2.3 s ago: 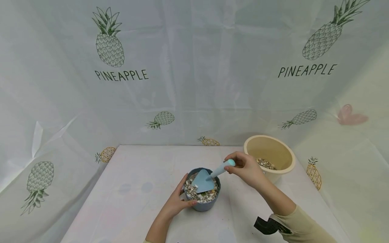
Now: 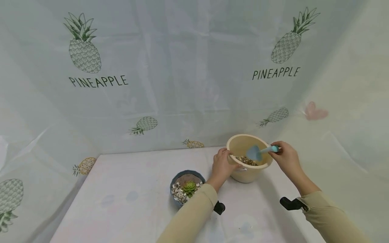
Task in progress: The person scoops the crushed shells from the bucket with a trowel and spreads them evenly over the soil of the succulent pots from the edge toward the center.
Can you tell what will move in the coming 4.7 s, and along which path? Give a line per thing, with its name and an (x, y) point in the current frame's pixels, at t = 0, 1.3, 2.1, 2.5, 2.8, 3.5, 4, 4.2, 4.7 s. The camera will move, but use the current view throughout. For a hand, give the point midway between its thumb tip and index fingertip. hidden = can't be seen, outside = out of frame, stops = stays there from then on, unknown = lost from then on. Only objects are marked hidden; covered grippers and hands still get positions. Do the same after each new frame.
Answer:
light blue trowel: (263, 151) (248, 157) (255, 161) (257, 161) (259, 160) (258, 158) (261, 157) (263, 156) (263, 152)
left hand: (240, 161) (240, 161) (240, 161) (240, 161) (240, 161) (239, 161) (239, 163) (239, 166) (230, 162)
right hand: (275, 151) (259, 158) (266, 159) (271, 156) (275, 155) (279, 153) (283, 155) (287, 154) (288, 149)

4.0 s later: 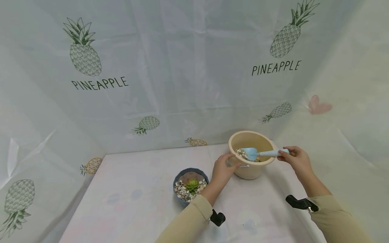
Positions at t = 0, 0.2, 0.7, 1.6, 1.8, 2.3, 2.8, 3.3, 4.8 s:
light blue trowel: (263, 154) (265, 153) (264, 149) (227, 167) (219, 173) (214, 180) (215, 183) (215, 183) (207, 180)
blue-gray succulent pot: (190, 187) (190, 187) (190, 187) (190, 187) (190, 187) (190, 189) (189, 188) (191, 189) (197, 192)
left hand: (240, 161) (240, 163) (230, 159) (178, 172) (173, 178) (181, 190) (183, 185) (184, 186) (187, 193)
right hand: (285, 151) (289, 150) (290, 145) (249, 163) (240, 169) (234, 176) (236, 179) (237, 181) (223, 171)

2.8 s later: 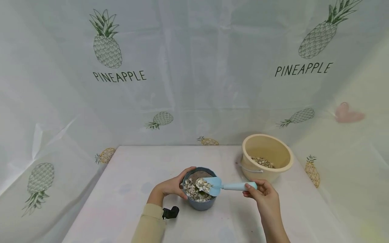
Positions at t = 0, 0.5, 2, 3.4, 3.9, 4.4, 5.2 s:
light blue trowel: (227, 186) (228, 187) (219, 183) (208, 174) (208, 173) (211, 168) (212, 174)
blue-gray succulent pot: (200, 189) (202, 189) (209, 194) stops
left hand: (193, 184) (194, 186) (197, 194) stops
right hand: (250, 185) (251, 186) (237, 175) (214, 160) (214, 155) (218, 153) (223, 170)

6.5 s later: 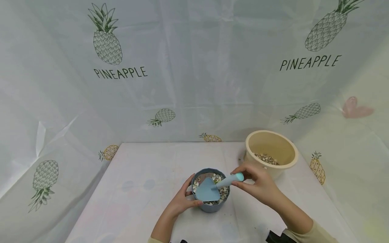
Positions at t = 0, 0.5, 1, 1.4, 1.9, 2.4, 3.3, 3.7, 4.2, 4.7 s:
light blue trowel: (219, 186) (233, 173) (273, 167) (296, 161) (293, 156) (285, 154) (283, 159) (281, 160) (278, 157) (281, 155)
left hand: (199, 190) (196, 184) (222, 171) (252, 165) (265, 162) (262, 161) stops
right hand: (235, 182) (256, 172) (305, 173) (325, 171) (314, 161) (303, 155) (293, 158) (290, 157) (297, 151) (304, 151)

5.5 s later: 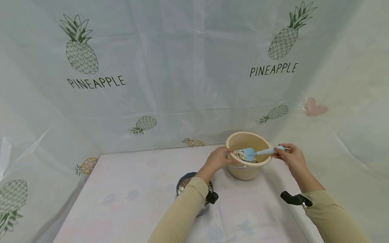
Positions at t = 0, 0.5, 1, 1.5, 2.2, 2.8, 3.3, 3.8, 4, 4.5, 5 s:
light blue trowel: (259, 153) (260, 150) (248, 150) (222, 167) (210, 178) (205, 175) (199, 172) (195, 169) (195, 169) (197, 167) (201, 167)
left hand: (237, 156) (225, 148) (208, 149) (196, 161) (186, 183) (184, 193) stops
right hand: (281, 147) (284, 145) (270, 145) (242, 159) (227, 166) (218, 163) (207, 158) (200, 153) (199, 151) (203, 150) (209, 155)

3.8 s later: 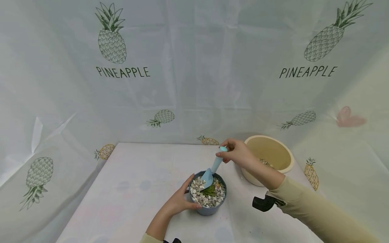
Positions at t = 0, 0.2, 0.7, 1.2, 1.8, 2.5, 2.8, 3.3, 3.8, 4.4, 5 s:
light blue trowel: (213, 169) (212, 169) (215, 167) (219, 168) (216, 175) (229, 172) (246, 164) (281, 152) (284, 156) (274, 159) (269, 163)
blue-gray succulent pot: (207, 194) (208, 194) (208, 194) (208, 194) (208, 193) (210, 193) (214, 188) stops
right hand: (220, 153) (218, 151) (222, 151) (229, 157) (224, 172) (244, 171) (266, 163) (303, 157) (299, 156) (285, 160) (281, 164)

